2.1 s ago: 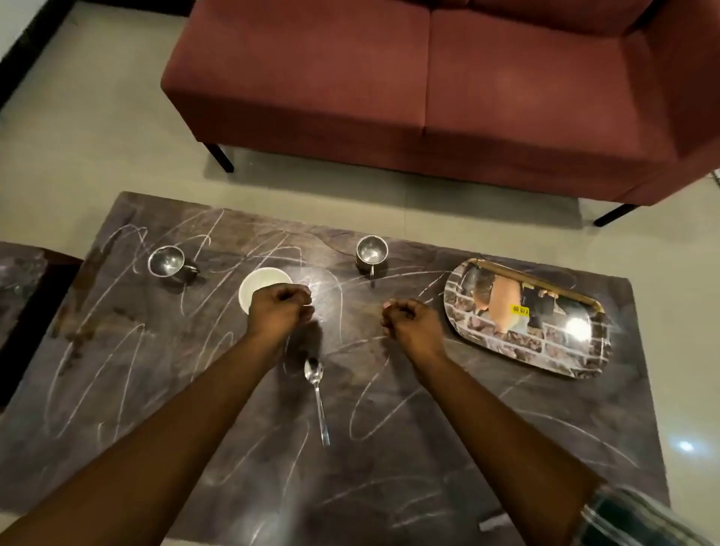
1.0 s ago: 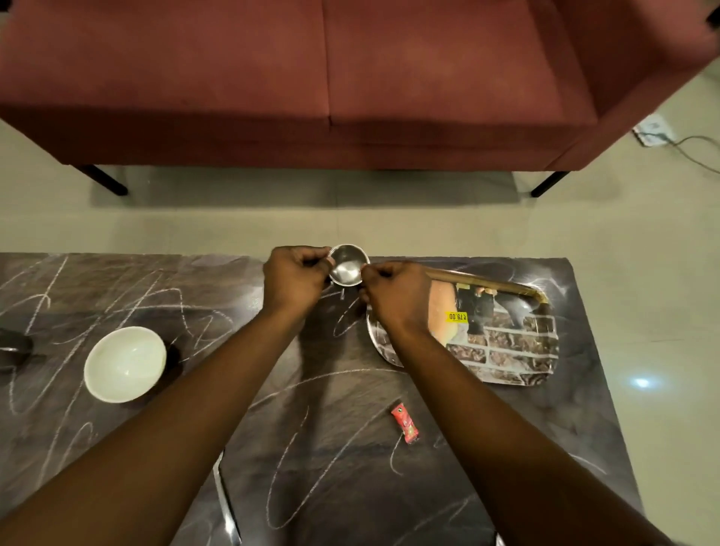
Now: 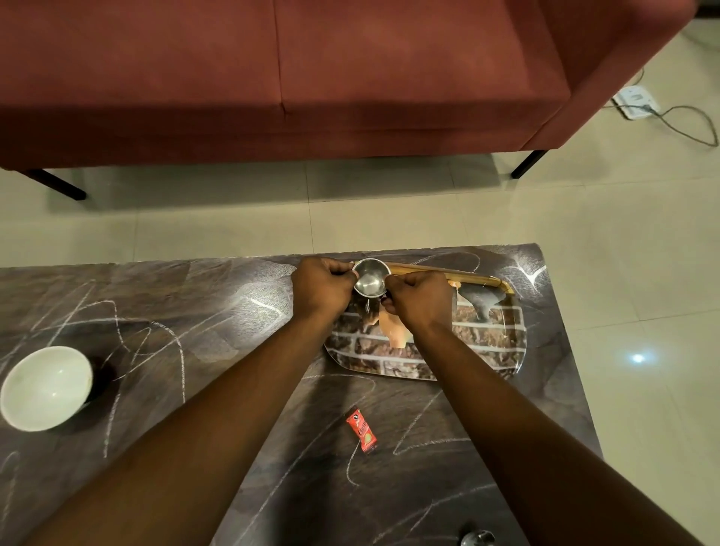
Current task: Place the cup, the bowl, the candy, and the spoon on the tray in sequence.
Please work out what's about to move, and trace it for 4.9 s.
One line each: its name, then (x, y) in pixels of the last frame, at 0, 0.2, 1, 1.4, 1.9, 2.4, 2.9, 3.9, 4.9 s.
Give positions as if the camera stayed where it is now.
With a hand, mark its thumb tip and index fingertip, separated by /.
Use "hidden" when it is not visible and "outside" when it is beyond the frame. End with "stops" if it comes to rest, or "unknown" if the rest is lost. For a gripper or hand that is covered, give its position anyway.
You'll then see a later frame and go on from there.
small steel cup: outside outside outside outside outside (243, 245) (429, 281) stops
left hand: (355, 273)/(351, 268) (356, 271)/(352, 268) outside outside outside (205, 252)/(209, 247) (415, 274)/(413, 268) (406, 271)/(413, 268) (10, 342)/(6, 331)
right hand: (390, 278)/(383, 291) (390, 277)/(384, 289) (13, 314)/(25, 303) outside outside (256, 245)/(249, 236) (449, 285)/(444, 291) (446, 289)/(439, 295) (204, 315)/(202, 320)

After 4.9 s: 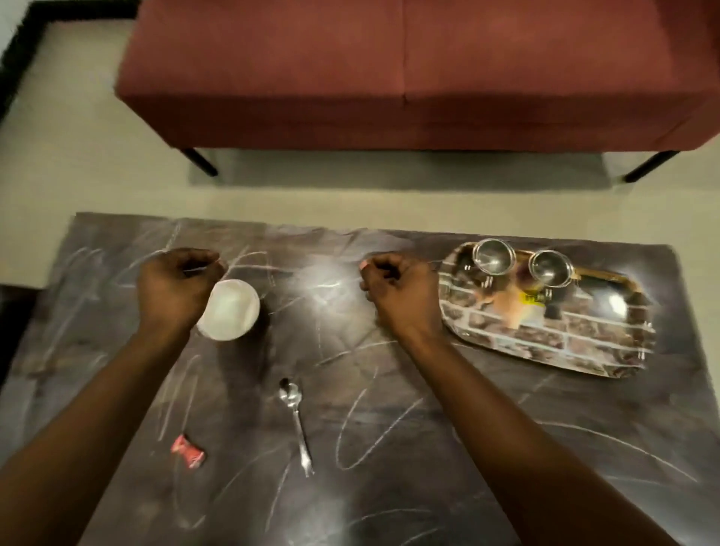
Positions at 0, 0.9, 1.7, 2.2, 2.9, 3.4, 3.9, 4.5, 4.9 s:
white bowl: (228, 310) (297, 299) (516, 318) (509, 316) stops
red wrapped candy: (469, 395) (469, 395) (469, 395) (469, 395) (466, 389) (512, 383) (601, 300) (573, 286) (573, 286)
left hand: (224, 267)/(219, 259) (278, 304)/(277, 296) (486, 307)/(486, 308) (481, 305)/(477, 305) (455, 383)/(453, 375) (508, 375)/(513, 364) (628, 328)/(616, 308) (597, 327)/(586, 302) (594, 358)/(601, 330)
right hand: (366, 265)/(361, 269) (339, 307)/(337, 302) (548, 331)/(548, 332) (541, 329)/(537, 332) (481, 407)/(481, 407) (520, 388)/(518, 382) (605, 301)/(603, 303) (582, 292)/(584, 295) (601, 304)/(593, 313)

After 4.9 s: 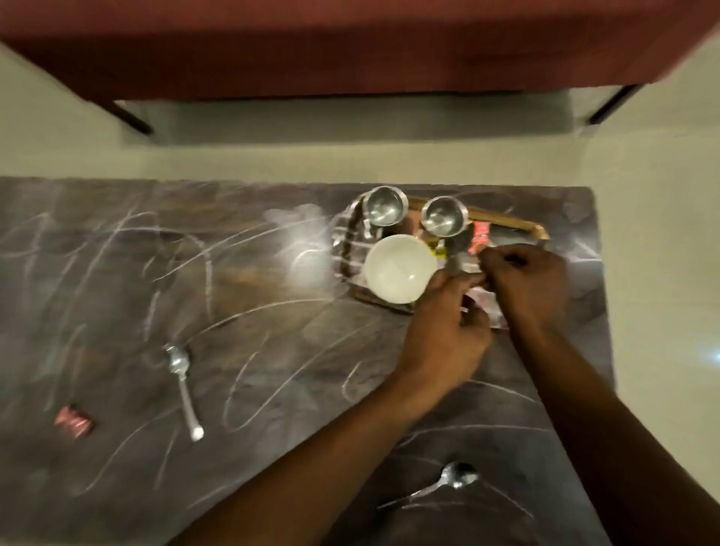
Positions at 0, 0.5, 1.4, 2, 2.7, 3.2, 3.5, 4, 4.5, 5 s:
red wrapped candy: (74, 421) (74, 421) (72, 428) (319, 314) (511, 253) (502, 245) stops
steel spoon: (184, 388) (184, 388) (184, 388) (184, 388) (184, 388) (184, 388) (184, 388) (184, 388) (184, 388) (196, 363)
left hand: (455, 311)/(468, 281) (103, 385)/(107, 367) (53, 442)/(69, 426) (321, 333)/(322, 326) (507, 260)/(506, 254) (500, 249)/(494, 244) (506, 244)/(500, 241) (316, 341)/(322, 341) (168, 416)/(159, 410) (162, 396)/(167, 390)
right hand: (478, 253)/(474, 264) (140, 364)/(132, 362) (73, 426)/(74, 421) (339, 322)/(337, 324) (529, 244)/(527, 246) (527, 236)/(517, 244) (536, 236)/(525, 245) (362, 319)/(360, 323) (157, 364)/(151, 340) (234, 326)/(233, 317)

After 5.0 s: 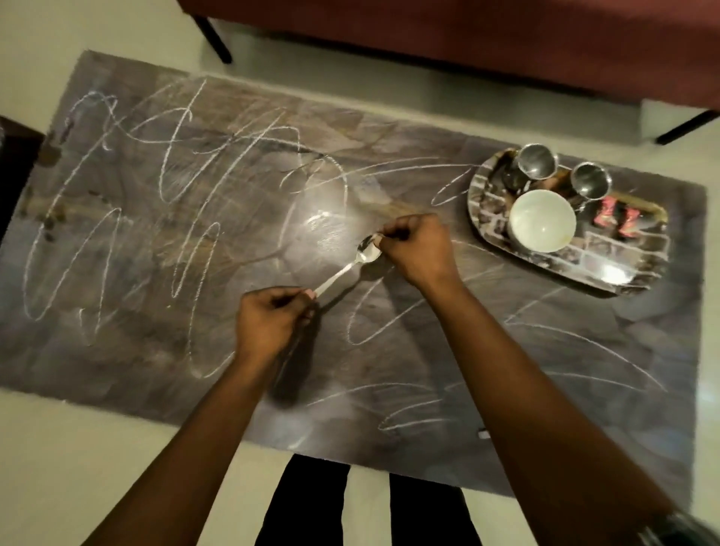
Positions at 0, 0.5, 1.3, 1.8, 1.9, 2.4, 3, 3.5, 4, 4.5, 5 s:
steel spoon: (343, 271) (641, 262) (612, 247) (608, 247) stops
steel spoon: (486, 435) (486, 435) (486, 435) (486, 435) (486, 435) (486, 435) (520, 408) (594, 297) (602, 265) (594, 265) (591, 264)
left hand: (315, 294)/(314, 290) (610, 241)/(614, 238) (580, 230)/(586, 232) (579, 229)/(587, 228) (588, 233)/(593, 234) (539, 421)/(516, 404) (513, 415)/(504, 410) (586, 293)/(582, 288) (593, 249)/(592, 246) (586, 248)/(586, 245) (616, 207)/(616, 206)
right hand: (390, 242)/(389, 234) (699, 279)/(705, 281) (656, 260)/(666, 259) (657, 256)/(661, 257) (666, 255)/(670, 257) (582, 392)/(599, 405) (573, 407)/(574, 408) (653, 308)/(661, 313) (654, 276)/(668, 281) (646, 279)/(646, 276) (674, 264)/(673, 270)

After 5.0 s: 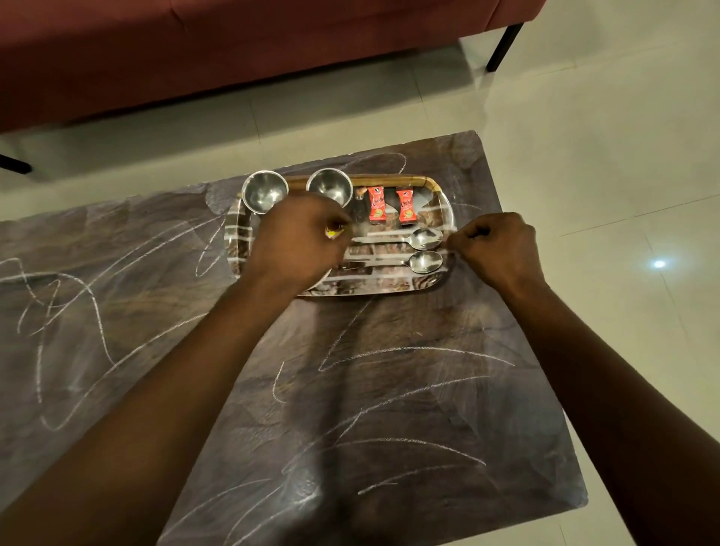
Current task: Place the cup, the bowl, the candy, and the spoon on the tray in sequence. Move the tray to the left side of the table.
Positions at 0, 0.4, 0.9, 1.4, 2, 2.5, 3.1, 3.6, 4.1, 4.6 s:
brick-patterned tray: (341, 235) (341, 236) (333, 237) (205, 269) outside outside outside outside stops
left hand: (336, 222)/(341, 218) (224, 241)/(228, 238) (223, 250)/(219, 243) (75, 327)/(75, 319) outside outside outside outside unknown
right hand: (455, 237)/(457, 243) (454, 225)/(451, 232) (445, 223)/(444, 221) (307, 223)/(300, 224) outside outside outside outside outside outside

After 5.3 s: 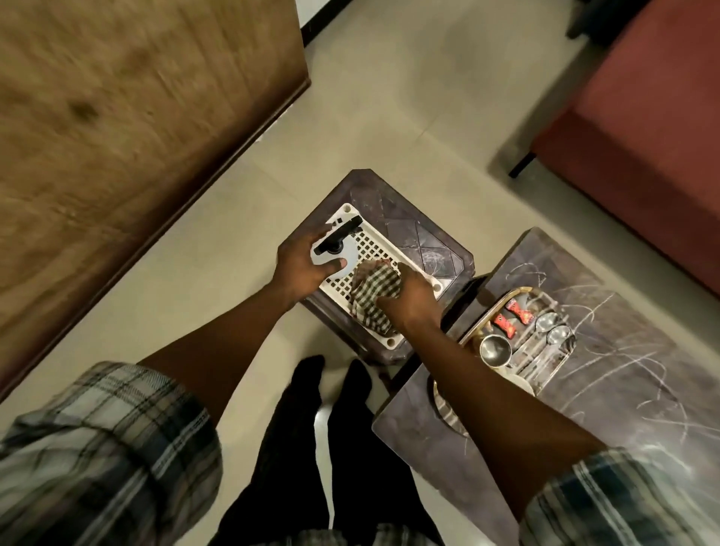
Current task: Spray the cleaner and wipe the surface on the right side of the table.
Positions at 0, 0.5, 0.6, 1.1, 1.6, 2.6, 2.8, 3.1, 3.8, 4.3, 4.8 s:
white spray bottle with black nozzle: (330, 253) (341, 253) (345, 248) (472, 322) outside outside outside outside outside outside outside
green checkered cloth: (375, 295) (377, 299) (393, 292) (549, 406) outside outside outside outside outside outside outside
left hand: (343, 266)/(330, 233) (361, 247)/(356, 229) (364, 239)/(357, 224) (633, 331)/(663, 250) outside outside outside outside outside outside outside
right hand: (379, 300)/(399, 270) (381, 302)/(392, 287) (396, 300)/(410, 287) (592, 465)/(595, 434) outside outside outside outside outside outside outside

